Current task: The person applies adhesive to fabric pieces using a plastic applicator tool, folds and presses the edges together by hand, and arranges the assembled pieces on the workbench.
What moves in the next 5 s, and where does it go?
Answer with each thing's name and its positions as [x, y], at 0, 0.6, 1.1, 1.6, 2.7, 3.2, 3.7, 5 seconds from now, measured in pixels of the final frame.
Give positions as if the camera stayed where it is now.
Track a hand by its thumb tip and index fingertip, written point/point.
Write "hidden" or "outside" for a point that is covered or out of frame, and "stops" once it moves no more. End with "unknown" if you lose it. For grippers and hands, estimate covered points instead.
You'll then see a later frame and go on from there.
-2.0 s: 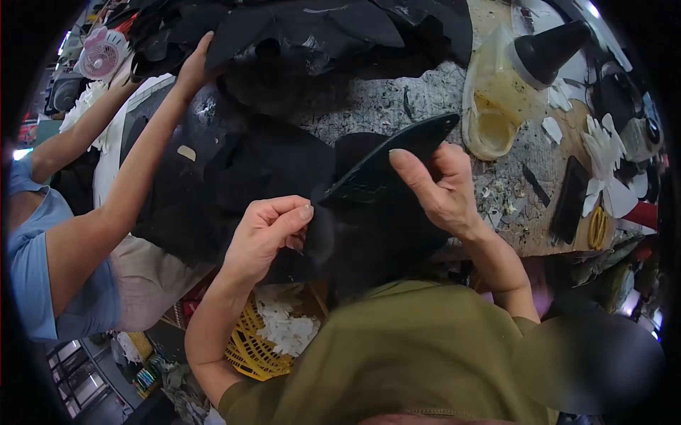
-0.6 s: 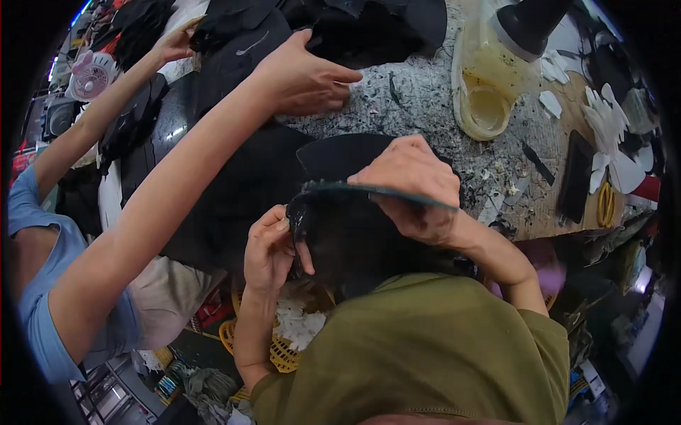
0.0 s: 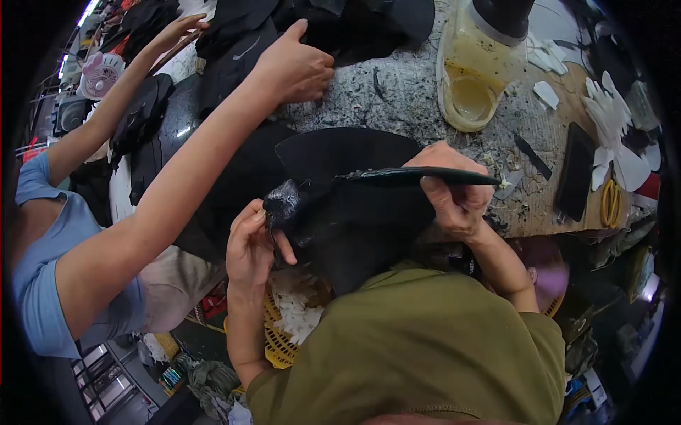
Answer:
green plastic applicator: [420, 176] [404, 219] [379, 183] [324, 163] [483, 153] [529, 137] [502, 140] [305, 219]
black fabric piece: [351, 212] [348, 212] [353, 216] [341, 208] [142, 34] hidden hidden hidden
black fabric piece: hidden hidden hidden hidden [292, 191] [292, 191] [292, 191] [312, 183]
left hand: [256, 214]/[273, 212] [250, 210]/[264, 209] [315, 214]/[250, 154] [298, 206]/[246, 146] [50, 101]/[67, 68] [259, 223]/[234, 187] [338, 224]/[335, 207] [227, 218]/[230, 188]
right hand: [410, 183]/[411, 175] [400, 213]/[391, 202] [377, 182]/[366, 174] [322, 163]/[307, 148] [495, 159]/[493, 142] [540, 139]/[536, 134] [508, 137]/[505, 128] [318, 208]/[292, 211]

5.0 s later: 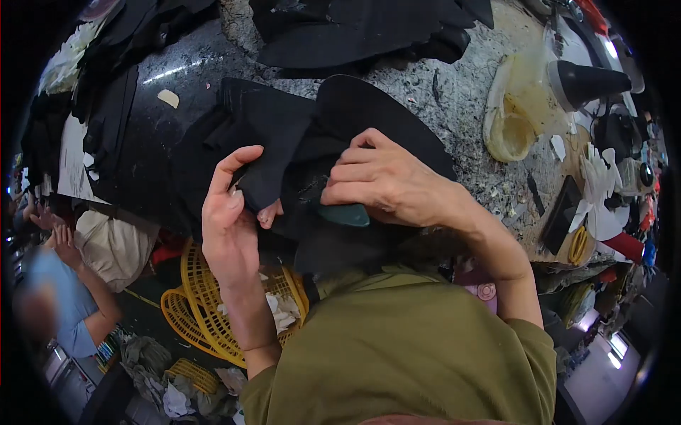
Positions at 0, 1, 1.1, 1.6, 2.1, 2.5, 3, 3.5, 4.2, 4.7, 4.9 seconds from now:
green plastic applicator: [343, 212] [398, 161] [490, 163] [561, 164] [448, 163] [409, 215] [400, 307] [395, 144] [478, 189] [450, 179] [413, 153]
black fabric piece: [356, 170] [348, 182] [361, 178] [355, 185] [366, 202] [356, 211] [366, 199] [346, 213] [371, 204] [366, 205] [363, 202]
left hand: [245, 195]/[254, 151] [256, 156]/[262, 130] [263, 152]/[275, 134] [283, 136]/[288, 141] [298, 190]/[303, 199] [298, 197]/[300, 221] [283, 177]/[281, 198] [261, 189]/[277, 192] [315, 215]/[257, 140] [322, 224]/[270, 120] [315, 215]/[265, 112]
right hand: [358, 201]/[330, 200] [397, 178]/[398, 167] [484, 162]/[485, 153] [560, 163]/[564, 161] [456, 161]/[444, 167] [398, 220]/[395, 200] [395, 287]/[387, 284] [387, 152]/[392, 139] [478, 191]/[479, 180] [425, 171]/[438, 166] [400, 162]/[409, 141]

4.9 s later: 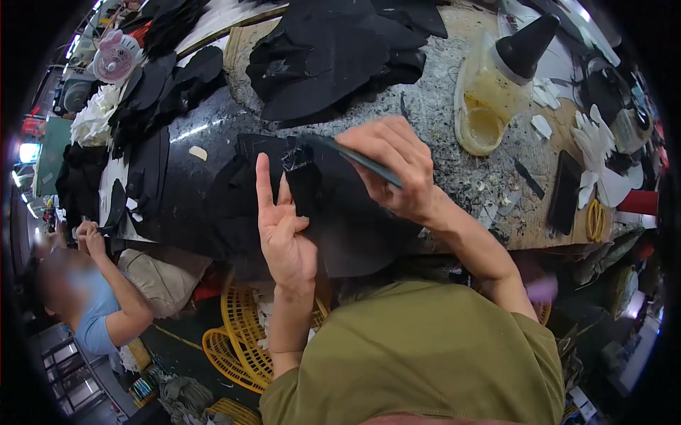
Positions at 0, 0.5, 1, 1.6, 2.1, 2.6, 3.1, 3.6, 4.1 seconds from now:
green plastic applicator: [354, 158] [386, 213] [483, 160] [511, 130] [542, 168] [405, 196] [313, 213] [314, 227] [532, 135]
black fabric piece: [351, 212] [346, 197] outside hidden hidden hidden hidden hidden hidden
black fabric piece: hidden hidden [321, 195] [321, 195] [321, 195] [345, 198] [333, 195] [333, 195] [351, 198]
left hand: [303, 219]/[264, 154] [209, 213]/[251, 151] unknown
right hand: [351, 168]/[344, 151] [378, 213]/[376, 203] [495, 163]/[493, 151] [513, 131]/[515, 125] [553, 173]/[554, 163] [404, 196]/[394, 181] [324, 204]/[302, 198] [327, 221]/[305, 224] [542, 129]/[536, 127]

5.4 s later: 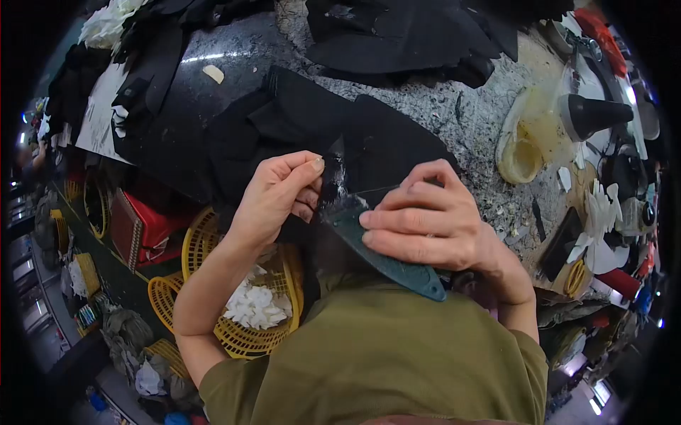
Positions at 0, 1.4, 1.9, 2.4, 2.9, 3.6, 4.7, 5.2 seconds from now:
green plastic applicator: [385, 255] [473, 173] [448, 171] [401, 240] [480, 210] [506, 192] [547, 229] [394, 169]
black fabric piece: [378, 175] [411, 192] [432, 210] [426, 185] [446, 167] outside hidden hidden
black fabric piece: hidden hidden hidden hidden hidden [329, 160] [329, 160] [356, 177]
left hand: [320, 158]/[324, 178] [282, 178]/[303, 135] [379, 188]/[336, 105] [226, 190]/[297, 103] [221, 139]/[313, 59] unknown
right hand: [392, 240]/[373, 233] [472, 175]/[474, 164] [440, 169]/[453, 149] [409, 233]/[405, 222] [483, 210]/[483, 203] [515, 196]/[514, 185] [548, 220]/[546, 215] [389, 173]/[385, 157]

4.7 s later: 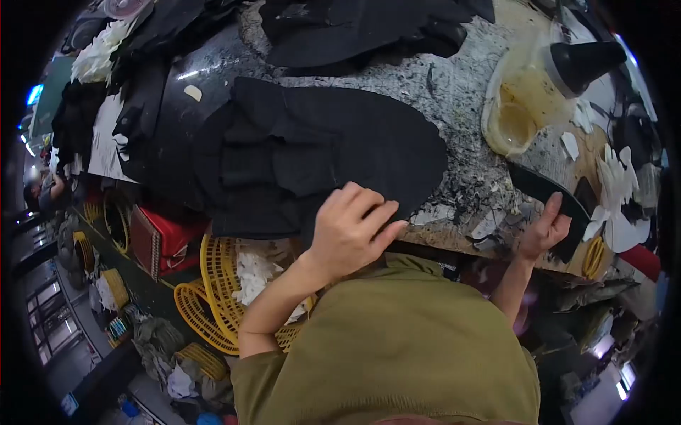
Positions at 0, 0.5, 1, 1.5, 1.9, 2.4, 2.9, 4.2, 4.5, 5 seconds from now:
green plastic applicator: [551, 204] [338, 157] [331, 157] [373, 141] [451, 138] [385, 173] [326, 185] [515, 166] [377, 134] [388, 275]
black fabric piece: [356, 159] [326, 168] [325, 161] [303, 151] [343, 157] [352, 178] [346, 165] [385, 167] [360, 181] [375, 179]
left hand: [395, 222]/[394, 208] [262, 140]/[256, 134] [239, 133]/[235, 127] [288, 192]/[264, 167] [348, 225]/[347, 203] [294, 170]/[275, 152] [276, 166]/[264, 174] [303, 145]/[308, 158] [286, 171]/[296, 182] [305, 168]/[311, 188]
right hand: [552, 193]/[550, 187] [339, 161]/[323, 147] [334, 162]/[319, 147] [367, 139]/[356, 130] [448, 136]/[448, 127] [382, 173]/[372, 159] [340, 175]/[316, 164] [525, 162]/[517, 158] [375, 137]/[378, 135] [388, 260]/[369, 246]

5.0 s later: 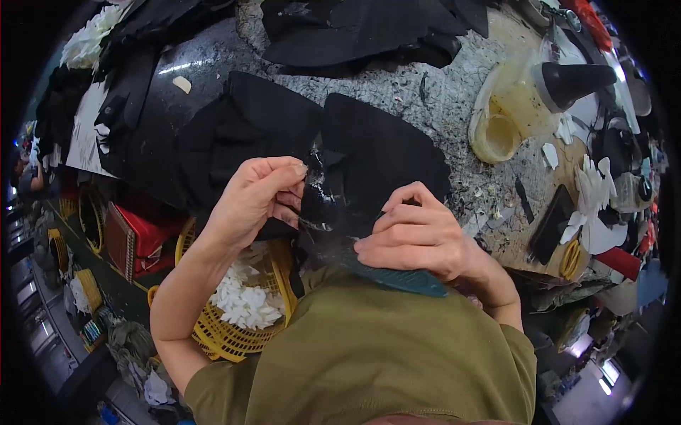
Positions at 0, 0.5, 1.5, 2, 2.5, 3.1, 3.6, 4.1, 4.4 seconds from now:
green plastic applicator: [388, 274] [423, 150] [462, 192] [416, 139] [421, 153] [452, 173] [501, 157] [531, 176] [531, 143]
black fabric piece: [372, 181] [360, 187] [403, 179] [391, 185] [378, 184] [378, 165] hidden hidden hidden
left hand: [304, 167]/[309, 187] [271, 156]/[289, 150] [357, 182]/[308, 101] [359, 152]/[308, 90] [328, 164]/[295, 98] [211, 143]/[282, 77] unknown
right hand: [388, 260]/[370, 246] [424, 150]/[412, 153] [449, 189]/[457, 180] [408, 136]/[411, 128] [412, 147]/[419, 128] [439, 166]/[443, 156] [516, 164]/[515, 146] [534, 173]/[535, 172] [532, 146]/[536, 143]

